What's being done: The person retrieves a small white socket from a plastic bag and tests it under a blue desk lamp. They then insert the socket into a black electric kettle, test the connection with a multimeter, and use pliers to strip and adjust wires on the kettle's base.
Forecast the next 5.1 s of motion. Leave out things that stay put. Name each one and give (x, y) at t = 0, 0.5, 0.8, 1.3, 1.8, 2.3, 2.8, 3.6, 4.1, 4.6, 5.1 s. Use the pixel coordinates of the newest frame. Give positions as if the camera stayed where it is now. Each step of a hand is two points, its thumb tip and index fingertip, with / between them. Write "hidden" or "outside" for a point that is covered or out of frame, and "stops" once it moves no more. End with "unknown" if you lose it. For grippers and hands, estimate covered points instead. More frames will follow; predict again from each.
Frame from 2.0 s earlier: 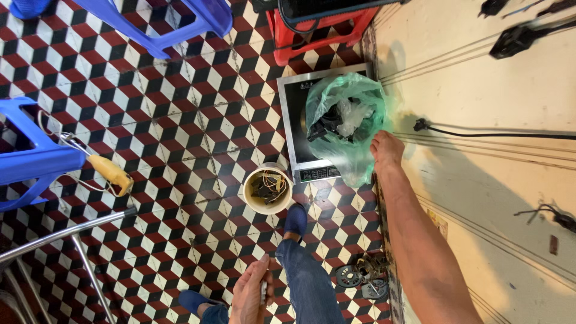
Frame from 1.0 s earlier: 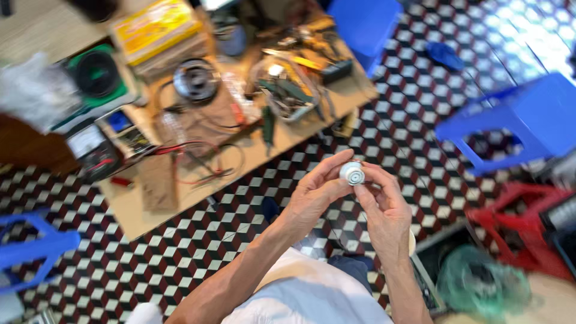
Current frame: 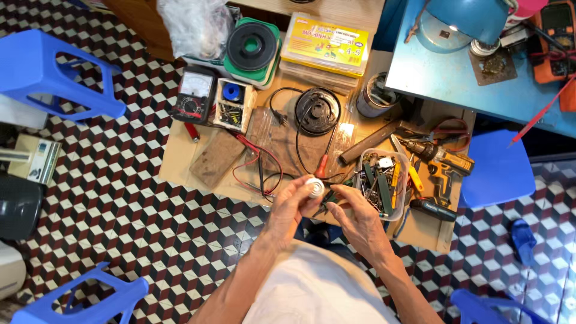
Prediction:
small white round socket: (314, 187) (298, 155) (311, 149) stops
orange-handled cutting pliers: hidden hidden hidden hidden (421, 189) (449, 169) (441, 136) (444, 118) (442, 103) (437, 102) (433, 103)
black power cord: (298, 135) (298, 135) (298, 135) (318, 124) (333, 115) (347, 97) (350, 93) (345, 93) stops
left hand: (309, 187)/(312, 179) (299, 151)/(295, 142) (348, 177)/(349, 170) (359, 146)/(358, 149) (389, 135)/(386, 137) (419, 101)/(416, 106) (419, 89)/(420, 94) (416, 85)/(417, 87) (420, 86)/(420, 90) (420, 91)/(420, 95) (418, 92)/(418, 95)
right hand: (330, 205)/(334, 186) (394, 206)/(393, 202) (389, 208)/(387, 206) (439, 206)/(436, 206) (432, 176)/(435, 179) (461, 162)/(463, 163) (429, 133)/(420, 139) (439, 122)/(440, 133) (436, 107)/(438, 105) (434, 106)/(438, 95) (431, 110)/(435, 99)

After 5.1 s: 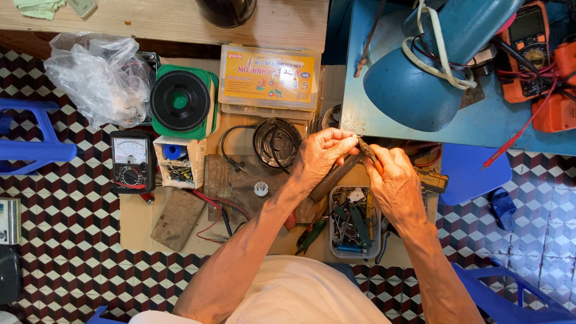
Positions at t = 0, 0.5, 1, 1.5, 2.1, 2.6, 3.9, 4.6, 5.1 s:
orange-handled cutting pliers: (370, 153) (370, 152) (377, 151) (384, 135) (390, 146) (434, 153) (357, 178) stops
black power cord: (273, 148) (274, 149) (275, 147) (273, 145) (273, 151) (267, 161) (264, 169) stops
left hand: (352, 142)/(354, 139) (354, 144)/(357, 142) (359, 141)/(361, 139) (368, 118)/(368, 121) (354, 142)/(354, 142) (332, 162)/(335, 161) (340, 163)/(338, 160) stops
right hand: (368, 163)/(372, 148) (369, 161)/(377, 149) (375, 155)/(385, 158) (376, 140)/(386, 143) (390, 161)/(397, 166) (421, 152)/(431, 142) (354, 187)/(363, 177) (352, 184)/(363, 176) (353, 185)/(364, 184)

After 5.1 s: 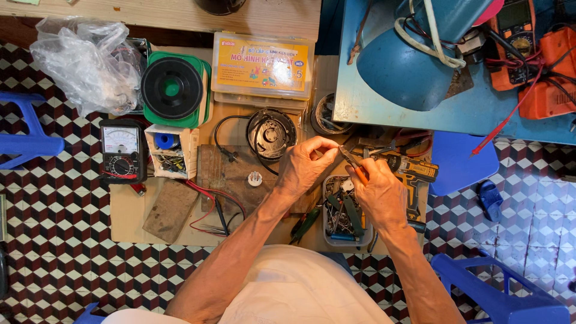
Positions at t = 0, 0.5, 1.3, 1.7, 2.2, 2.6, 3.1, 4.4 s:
orange-handled cutting pliers: (353, 164) (327, 165) (337, 156) (335, 148) (348, 152) (344, 157) (342, 165) (404, 114)
black power cord: (256, 156) (247, 153) (245, 152) (247, 151) (253, 154) (256, 158) (256, 159) (276, 173)
left hand: (336, 152)/(336, 147) (309, 157)/(309, 156) (307, 159)/(308, 158) (306, 158)/(307, 149) (312, 158)/(314, 154) (316, 168)/(317, 163) (315, 173)/(320, 172) (305, 188)/(302, 186)
right hand: (349, 170)/(360, 169) (329, 175)/(336, 171) (337, 162)/(346, 164) (337, 157)/(341, 158) (338, 156)/(333, 159) (332, 162)/(331, 165) (336, 169)/(331, 172) (360, 223)/(373, 223)

